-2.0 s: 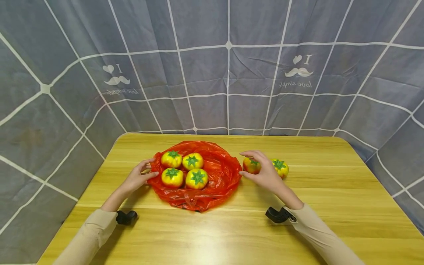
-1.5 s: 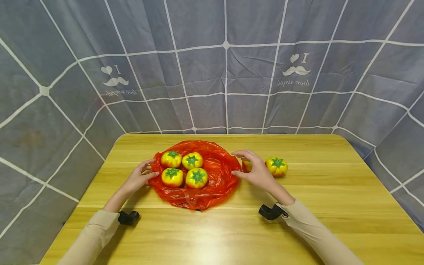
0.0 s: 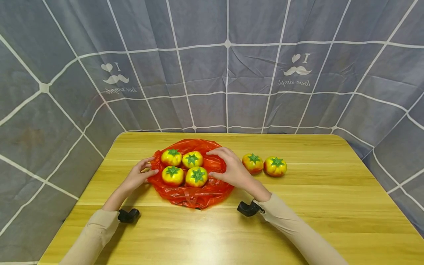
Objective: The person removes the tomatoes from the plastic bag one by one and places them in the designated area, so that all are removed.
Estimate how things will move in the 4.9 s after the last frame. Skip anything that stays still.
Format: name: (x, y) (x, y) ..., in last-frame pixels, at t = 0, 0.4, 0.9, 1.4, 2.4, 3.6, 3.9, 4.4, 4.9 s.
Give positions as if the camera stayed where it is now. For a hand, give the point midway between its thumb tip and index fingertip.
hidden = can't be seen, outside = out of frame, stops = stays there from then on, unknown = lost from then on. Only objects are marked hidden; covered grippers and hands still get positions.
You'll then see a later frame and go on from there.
yellow-red tomato with green top: (197, 177) (197, 177) (197, 177) (197, 177) (197, 177) (195, 177) (196, 177) (199, 176) (205, 173)
right hand: (206, 165) (201, 169) (198, 172) (197, 175) (195, 177) (193, 177) (194, 177) (196, 176) (202, 173)

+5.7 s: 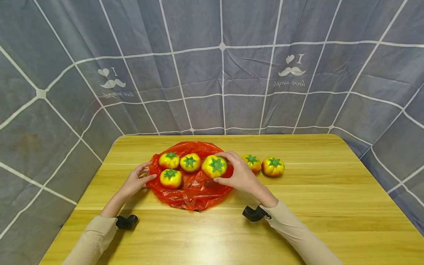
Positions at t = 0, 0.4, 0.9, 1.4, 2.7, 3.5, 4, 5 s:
yellow-red tomato with green top: (215, 166) (225, 163) (239, 160) (253, 159) (286, 156) (296, 160) (298, 165) (295, 168)
right hand: (212, 168) (223, 164) (238, 161) (253, 160) (286, 158) (296, 161) (298, 165) (295, 169)

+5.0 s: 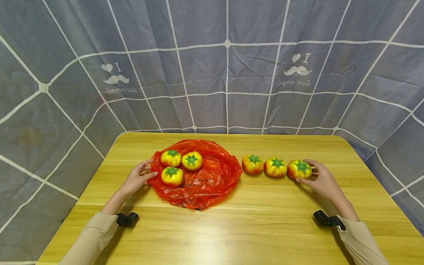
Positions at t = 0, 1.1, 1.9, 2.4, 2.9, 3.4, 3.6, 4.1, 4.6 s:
right hand: (298, 170) (299, 166) (289, 162) (276, 162) (263, 160) (246, 154) (239, 154) (218, 156) (205, 152)

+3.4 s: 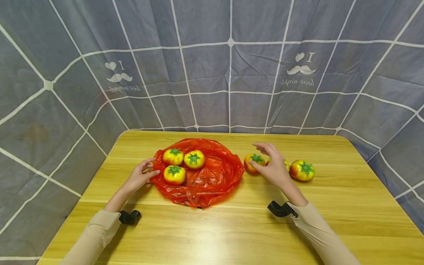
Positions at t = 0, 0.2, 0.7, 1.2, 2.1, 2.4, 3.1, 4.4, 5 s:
right hand: (249, 154) (242, 153) (220, 155) (207, 151) (193, 152) (191, 153) (192, 155) (192, 160) (193, 159)

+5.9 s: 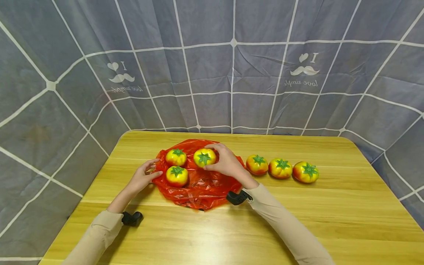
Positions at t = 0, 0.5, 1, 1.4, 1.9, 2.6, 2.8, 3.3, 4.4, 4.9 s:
yellow-red tomato with green top: (205, 158) (211, 157) (219, 154) (225, 155) (236, 160) (254, 166) (258, 167) (264, 175) (260, 182) (258, 182)
right hand: (202, 158) (209, 157) (217, 155) (223, 155) (234, 161) (252, 166) (256, 168) (262, 176) (258, 184) (257, 183)

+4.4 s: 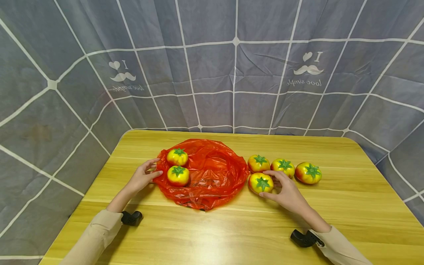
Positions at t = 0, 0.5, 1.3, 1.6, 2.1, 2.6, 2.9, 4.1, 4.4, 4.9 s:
right hand: (260, 184) (259, 183) (261, 183) (263, 182) (266, 177) (262, 169) (252, 167) (207, 161) (196, 161) (185, 162)

